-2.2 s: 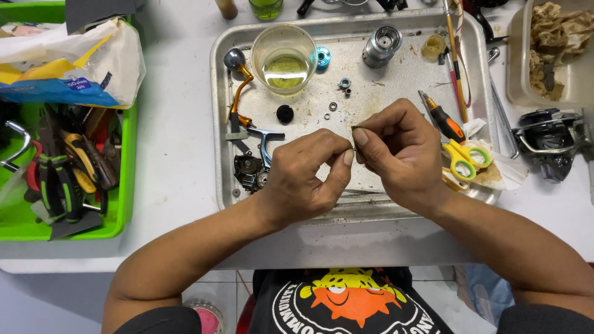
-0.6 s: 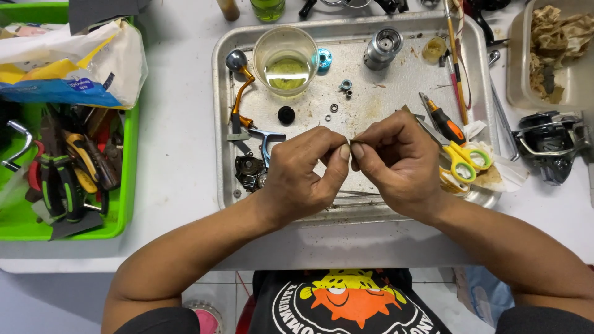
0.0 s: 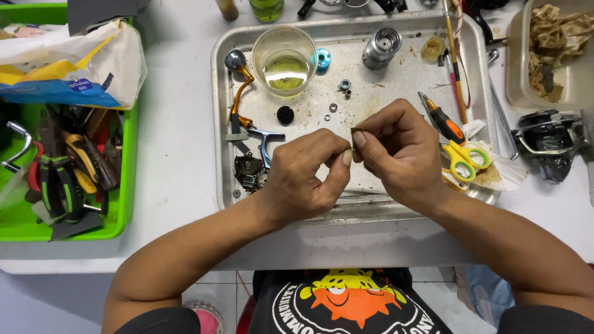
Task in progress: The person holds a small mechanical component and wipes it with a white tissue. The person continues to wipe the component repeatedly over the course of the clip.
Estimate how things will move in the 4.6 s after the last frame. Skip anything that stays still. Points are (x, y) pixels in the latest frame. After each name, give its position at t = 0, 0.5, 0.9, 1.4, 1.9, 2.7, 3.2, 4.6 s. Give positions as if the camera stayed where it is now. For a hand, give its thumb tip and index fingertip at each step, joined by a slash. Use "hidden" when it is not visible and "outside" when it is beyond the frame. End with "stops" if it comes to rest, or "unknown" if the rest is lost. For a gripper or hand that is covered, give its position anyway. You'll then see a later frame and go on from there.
small dark sandpaper piece: (355, 142) (357, 153) (356, 150) (354, 146) (355, 139) (359, 136) (355, 137) (360, 128)

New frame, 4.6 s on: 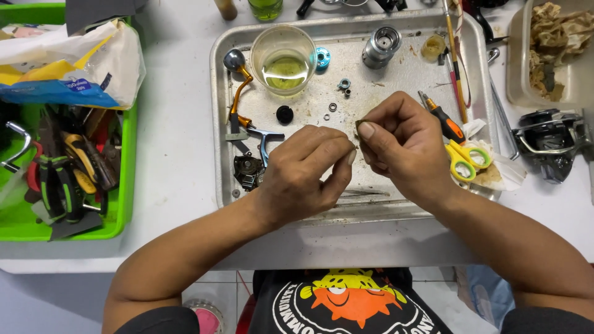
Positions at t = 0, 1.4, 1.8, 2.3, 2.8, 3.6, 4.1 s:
small metal component: (356, 148) (348, 142) (349, 141) (350, 140) (348, 140) (347, 136) (355, 147)
small dark sandpaper piece: (359, 128) (354, 149) (355, 148) (355, 147) (353, 145) (355, 142) (351, 130)
left hand: (352, 149)/(355, 153) (347, 144)/(353, 153) (347, 144)/(352, 153) (347, 143)/(354, 153) (344, 141)/(354, 150) (339, 135)/(347, 146) (354, 148)/(359, 156)
right hand: (365, 128)/(366, 125) (356, 141)/(358, 132) (356, 139)/(355, 133) (357, 138)/(356, 132) (354, 135)/(354, 131) (358, 137)/(359, 132) (356, 129)/(355, 125)

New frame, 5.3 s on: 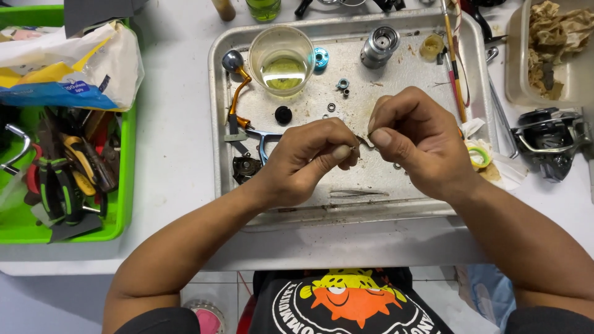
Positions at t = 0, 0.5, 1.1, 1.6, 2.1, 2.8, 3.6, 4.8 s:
small metal component: (355, 148) (352, 151) (356, 158) (354, 162) stops
left hand: (344, 143)/(362, 152) (348, 148)/(364, 152) (351, 158)/(366, 154) (351, 160)/(372, 154) (349, 158)/(366, 154) (346, 155)/(361, 155) (346, 156)/(357, 165) (343, 158)/(353, 172)
right hand: (376, 131)/(375, 128) (358, 153)/(357, 141) (364, 156)/(365, 148) (359, 162)/(361, 151) (363, 156)/(364, 153) (359, 154)/(362, 151) (362, 148)/(367, 147) (363, 154)/(369, 150)

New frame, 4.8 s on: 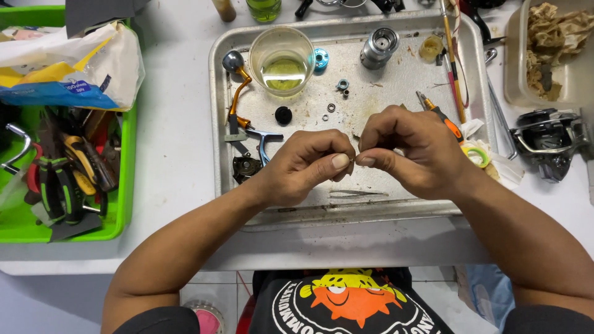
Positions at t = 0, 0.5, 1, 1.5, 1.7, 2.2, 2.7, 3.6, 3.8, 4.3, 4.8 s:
small metal component: (353, 160) (353, 164) (353, 167) (355, 169) (353, 173) (356, 172) (355, 173) (354, 174) (353, 176) (356, 178) (356, 180)
left hand: (344, 156)/(353, 171) (346, 161)/(357, 175) (345, 160)/(356, 178) (345, 169)/(352, 191) (346, 167)/(350, 190) (349, 164)/(351, 189) (348, 168)/(348, 190) (347, 171)/(346, 194) (348, 171)/(344, 194) (350, 170)/(344, 196) (349, 175)/(347, 199)
right hand: (363, 153)/(370, 149) (356, 160)/(362, 153) (355, 167)/(359, 161) (360, 160)/(364, 156) (350, 174)/(354, 170) (356, 177)/(362, 173) (358, 166)/(360, 164) (359, 163)/(363, 159) (350, 175)/(354, 173) (352, 183)/(356, 179) (359, 165)/(363, 163)

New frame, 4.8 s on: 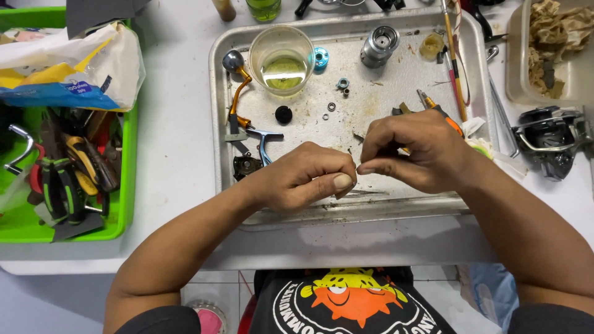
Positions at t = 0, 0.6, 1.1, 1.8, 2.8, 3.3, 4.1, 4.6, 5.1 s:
small metal component: (355, 180) (351, 173) (351, 170) (351, 171) (354, 168) (355, 167) (348, 151) (347, 142) (351, 149)
small dark sandpaper piece: hidden hidden hidden hidden hidden hidden (365, 148) (372, 183) (372, 183)
stained white tissue: (499, 161) (499, 161) (499, 161) (499, 161) (499, 161) (499, 161) (499, 161) (499, 161) (482, 154)
left hand: (348, 175)/(346, 199) (346, 170)/(352, 183) (350, 164)/(351, 177) (351, 167)/(351, 177) (352, 168)/(357, 174) (352, 165)/(360, 169) (341, 149)/(341, 153) (341, 142)/(344, 144) (346, 146)/(349, 147)
right hand: (358, 164)/(362, 162) (352, 168)/(357, 164) (351, 172)/(355, 168) (352, 167)/(358, 163) (361, 158)/(366, 155) (356, 167)/(364, 162) (373, 151)/(374, 153) (443, 128)/(460, 110) (482, 155)/(486, 131)

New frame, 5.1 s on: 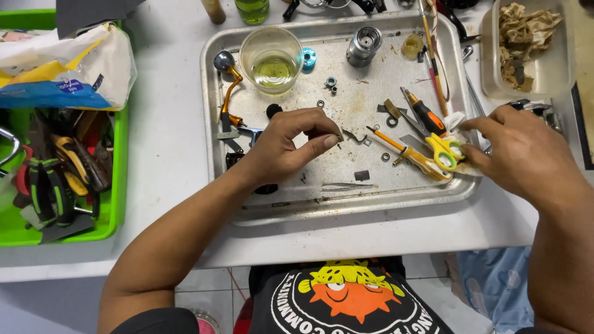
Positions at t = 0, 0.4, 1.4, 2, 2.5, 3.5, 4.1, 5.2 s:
small metal component: (340, 142) (340, 144) (324, 146) (326, 115) (337, 132) (334, 149) (327, 131) (330, 138)
stained white tissue: (461, 144) (463, 152) (328, 156) (382, 131) (400, 171) (400, 171) (331, 109) (338, 122)
orange and black screwdriver: (424, 112) (424, 112) (424, 112) (424, 112) (424, 112) (430, 175) (372, 109) (381, 130)
left hand: (335, 139)/(338, 140) (336, 142)/(339, 145) (326, 146)/(331, 149) (320, 119)/(325, 120) (332, 133)/(331, 137) (328, 149)/(335, 150) (321, 131)/(324, 132) (323, 137)/(329, 138)
right hand: (463, 148)/(466, 127) (458, 152)/(463, 143) (335, 149)/(340, 143) (378, 130)/(381, 119) (436, 109)/(449, 103) (426, 188)/(421, 171) (363, 127)/(368, 93) (372, 140)/(362, 121)

